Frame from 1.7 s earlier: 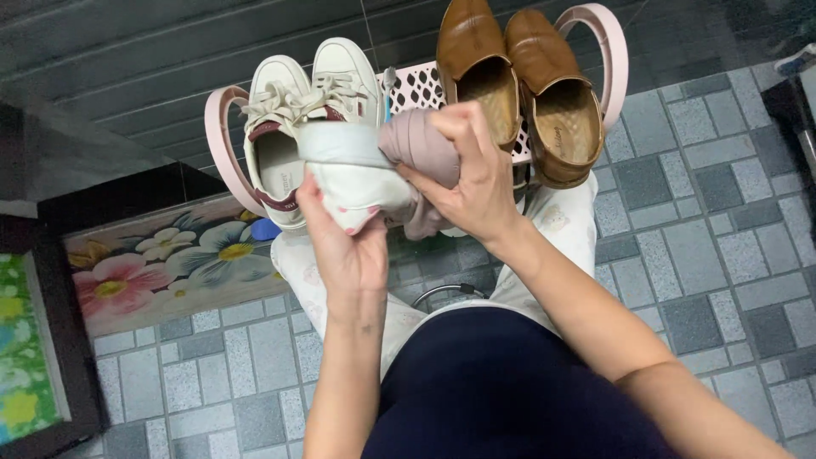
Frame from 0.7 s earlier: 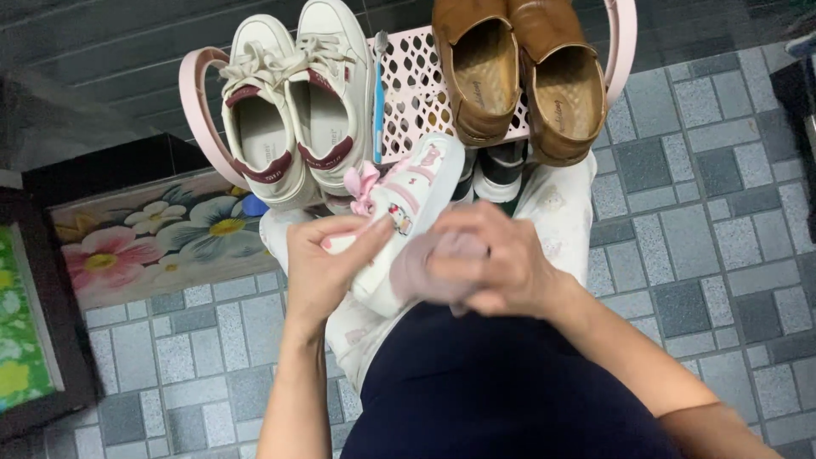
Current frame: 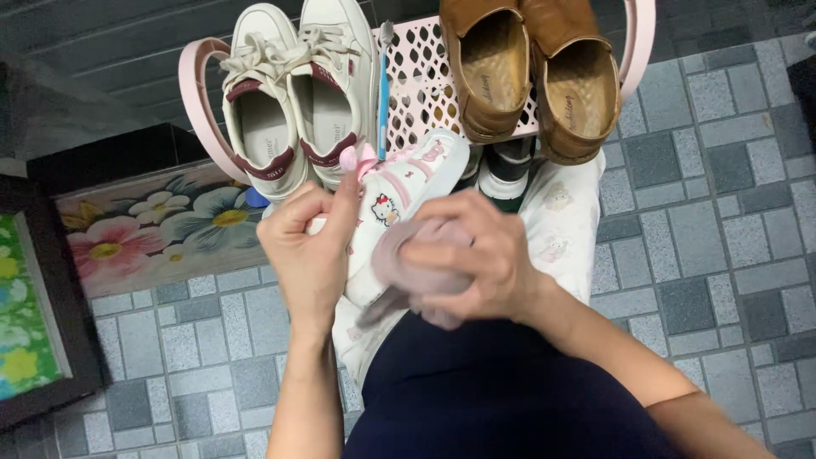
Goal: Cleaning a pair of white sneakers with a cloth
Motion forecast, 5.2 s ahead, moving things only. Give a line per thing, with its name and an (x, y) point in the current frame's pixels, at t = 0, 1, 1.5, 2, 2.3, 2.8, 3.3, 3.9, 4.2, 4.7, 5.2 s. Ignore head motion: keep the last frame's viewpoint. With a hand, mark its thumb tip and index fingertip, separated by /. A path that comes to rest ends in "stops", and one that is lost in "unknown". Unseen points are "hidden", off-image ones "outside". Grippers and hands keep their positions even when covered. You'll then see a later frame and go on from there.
small white sneaker with pink laces: (395, 204) (387, 207) (382, 211) (385, 205) (379, 213) (377, 210) (374, 210) (379, 211) (386, 203) (382, 212) (391, 211)
dusty pink cloth: (418, 261) (396, 263) (477, 175) (380, 289) (454, 194) (434, 209) (422, 228) (459, 177) (376, 294) (449, 197) (447, 205)
left hand: (350, 183)/(342, 218) (331, 182)/(321, 224) (333, 179)/(325, 219) (331, 174)/(323, 214) (334, 178)/(324, 218) (334, 174)/(325, 215) (327, 177)/(320, 216) (335, 178)/(324, 221) (331, 177)/(318, 220) (337, 178)/(327, 221) (360, 167)/(353, 205)
right hand: (419, 296)/(406, 257) (401, 293)/(391, 254) (476, 179)/(485, 148) (373, 324)/(356, 285) (446, 215)/(452, 176) (434, 235)/(438, 192) (420, 250)/(424, 205) (458, 192)/(465, 156) (382, 330)/(360, 289) (449, 211)/(453, 175) (449, 229)/(451, 186)

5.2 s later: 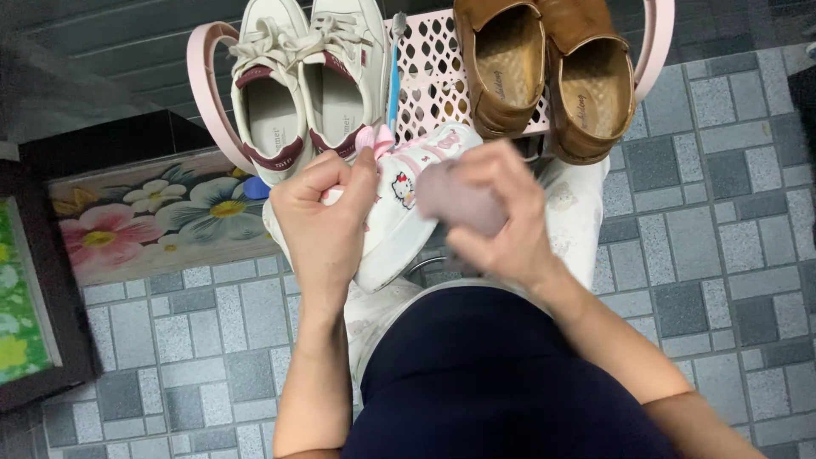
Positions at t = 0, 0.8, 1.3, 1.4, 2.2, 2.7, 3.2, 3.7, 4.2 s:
small white sneaker with pink laces: (400, 204) (424, 209) (424, 221) (427, 219) (425, 192) (419, 160) (377, 210) (384, 213) (368, 234)
dusty pink cloth: (456, 200) (496, 200) (485, 219) (492, 219) (485, 185) (508, 175) (453, 153) (476, 143) (408, 198)
left hand: (371, 157)/(362, 197) (424, 220)/(386, 249) (453, 285)/(417, 292) (451, 291)/(414, 298) (408, 208)/(425, 181) (403, 189)/(416, 163) (420, 219)/(418, 204) (396, 234)/(395, 211) (407, 242)/(403, 235)
right hand: (456, 225)/(461, 181) (491, 200)/(502, 159) (464, 213)/(477, 179) (470, 218)/(487, 183) (466, 177)/(488, 144) (487, 166)/(515, 123) (431, 164)/(456, 122) (448, 141)/(470, 106) (409, 211)/(397, 179)

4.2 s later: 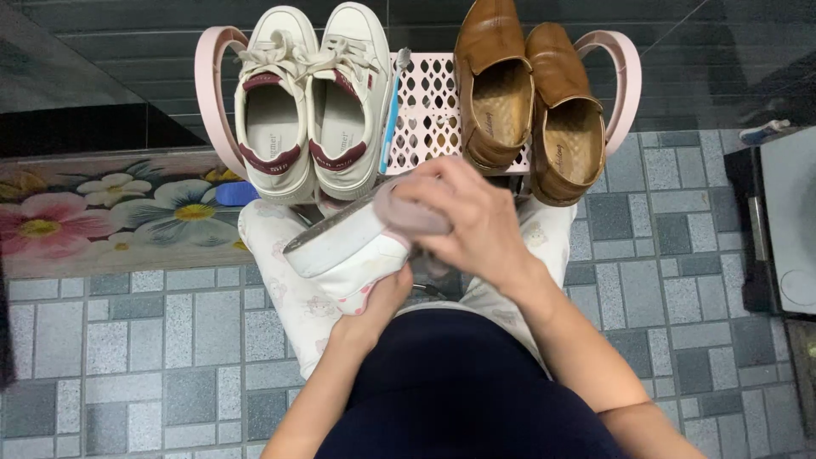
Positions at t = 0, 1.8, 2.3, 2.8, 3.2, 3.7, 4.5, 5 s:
small white sneaker with pink laces: (357, 245) hidden hidden (221, 224) (253, 220) (334, 241) (371, 249) (419, 198)
dusty pink cloth: (411, 212) hidden hidden hidden (377, 164) (418, 169) (464, 208) (515, 183)
brown leather loafer: (565, 112) (565, 112) (565, 112) (565, 112) (565, 112) (565, 112) (565, 112) (601, 58)

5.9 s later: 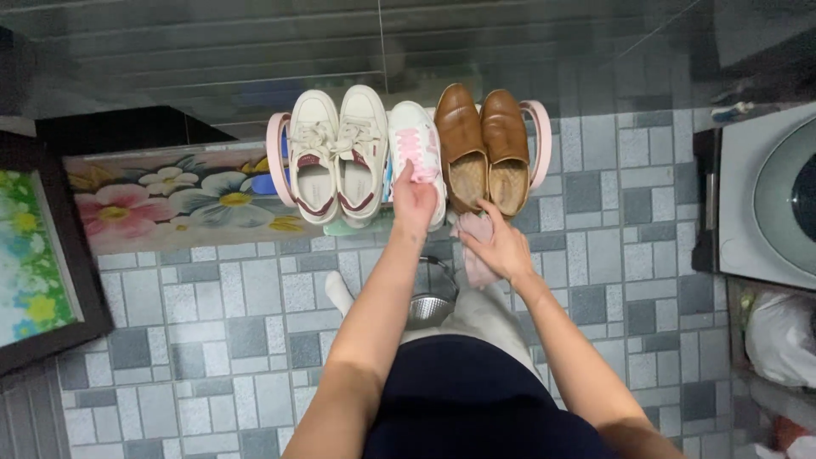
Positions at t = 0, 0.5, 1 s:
small white sneaker with pink laces: (412, 153) (411, 184) (411, 184)
dusty pink cloth: (476, 245) (448, 227) (275, 271)
brown leather loafer: (506, 150) (506, 175) (506, 175)
left hand: (407, 159)/(413, 149) (391, 201)/(407, 191) (222, 344)/(232, 325)
right hand: (462, 237)/(482, 201) (464, 185)/(439, 181) (281, 205)/(255, 216)

